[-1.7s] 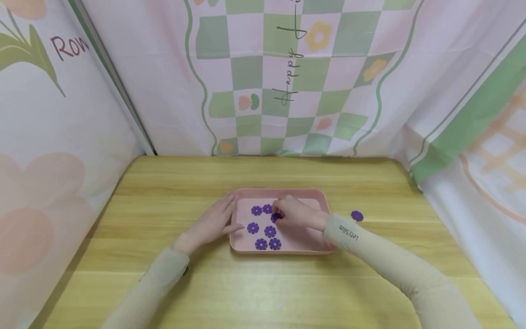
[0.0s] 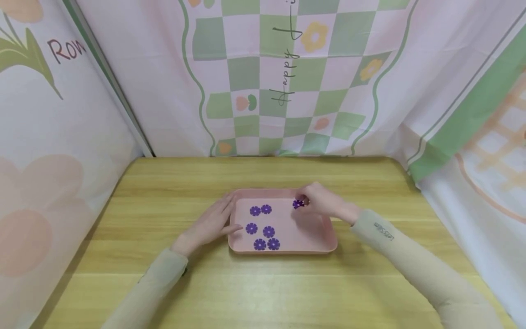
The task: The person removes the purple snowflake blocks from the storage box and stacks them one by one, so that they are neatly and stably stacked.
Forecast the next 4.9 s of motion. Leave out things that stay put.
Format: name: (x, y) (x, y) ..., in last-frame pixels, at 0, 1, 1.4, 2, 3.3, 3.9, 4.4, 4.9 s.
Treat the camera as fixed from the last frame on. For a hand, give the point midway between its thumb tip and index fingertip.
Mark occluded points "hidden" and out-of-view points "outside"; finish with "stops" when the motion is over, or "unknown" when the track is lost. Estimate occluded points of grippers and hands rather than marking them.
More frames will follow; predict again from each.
purple snowflake block: (298, 204) (337, 199) (348, 204) (354, 210) stops
right hand: (308, 208) (347, 201) (359, 207) (364, 212) (365, 214) (362, 209) (351, 205) (335, 205)

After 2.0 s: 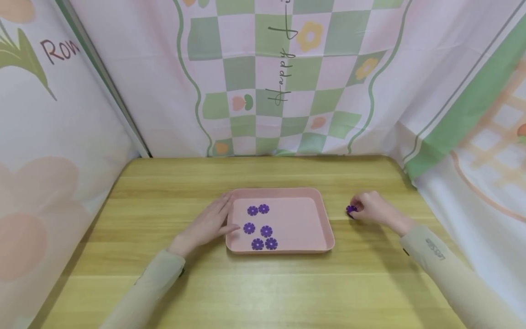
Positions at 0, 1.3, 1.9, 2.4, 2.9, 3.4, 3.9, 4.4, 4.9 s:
right hand: (361, 211) (362, 213) (358, 208) (348, 204) (332, 204) (320, 205) (305, 211) (293, 215) (284, 221)

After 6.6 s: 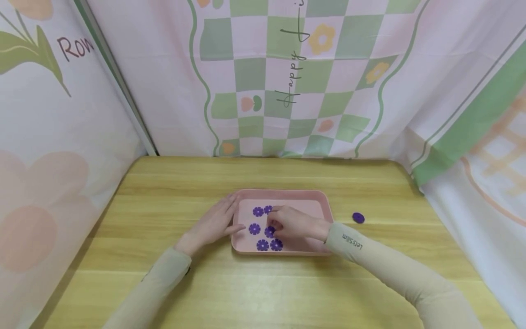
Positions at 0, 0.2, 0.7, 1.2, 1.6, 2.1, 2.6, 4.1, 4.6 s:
purple snowflake block: (270, 232) (270, 232) (270, 231) (270, 232) (271, 233) (271, 231) (273, 231) (320, 205) (338, 206)
right hand: (281, 231) (280, 231) (280, 233) (281, 233) (281, 234) (281, 233) (283, 233) (331, 209) (350, 209)

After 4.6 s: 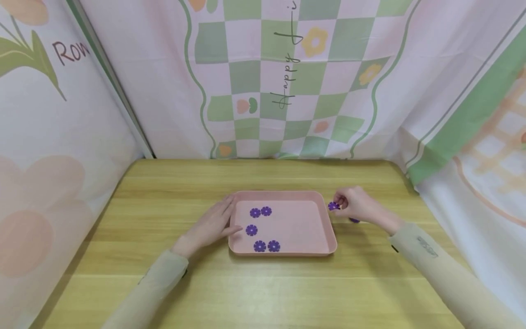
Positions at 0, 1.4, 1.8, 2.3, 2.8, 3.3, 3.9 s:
purple snowflake block: (334, 206) (356, 213) stops
right hand: (346, 209) (367, 217) (367, 217) (366, 218) (365, 217) (364, 213) (349, 209)

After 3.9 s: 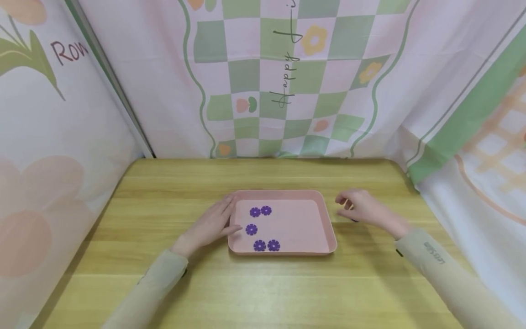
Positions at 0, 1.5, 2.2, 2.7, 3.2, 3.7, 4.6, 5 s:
right hand: (349, 208) (315, 216) (302, 229) (292, 239) (287, 242) stops

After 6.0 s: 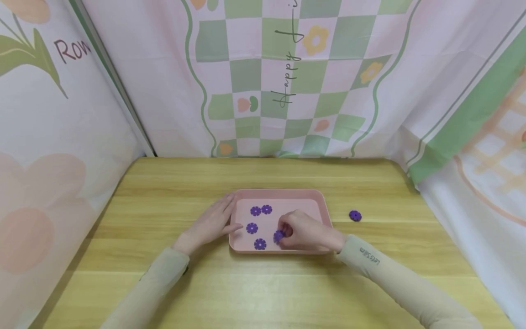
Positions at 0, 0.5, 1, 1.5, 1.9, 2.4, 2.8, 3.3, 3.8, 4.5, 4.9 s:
purple snowflake block: (279, 236) (291, 223) (304, 215) (316, 211) (327, 209) (340, 205) (348, 207) (355, 209) (355, 213) stops
right hand: (291, 240) (304, 225) (317, 217) (329, 214) (340, 213) (352, 209) (361, 210) (366, 212) stops

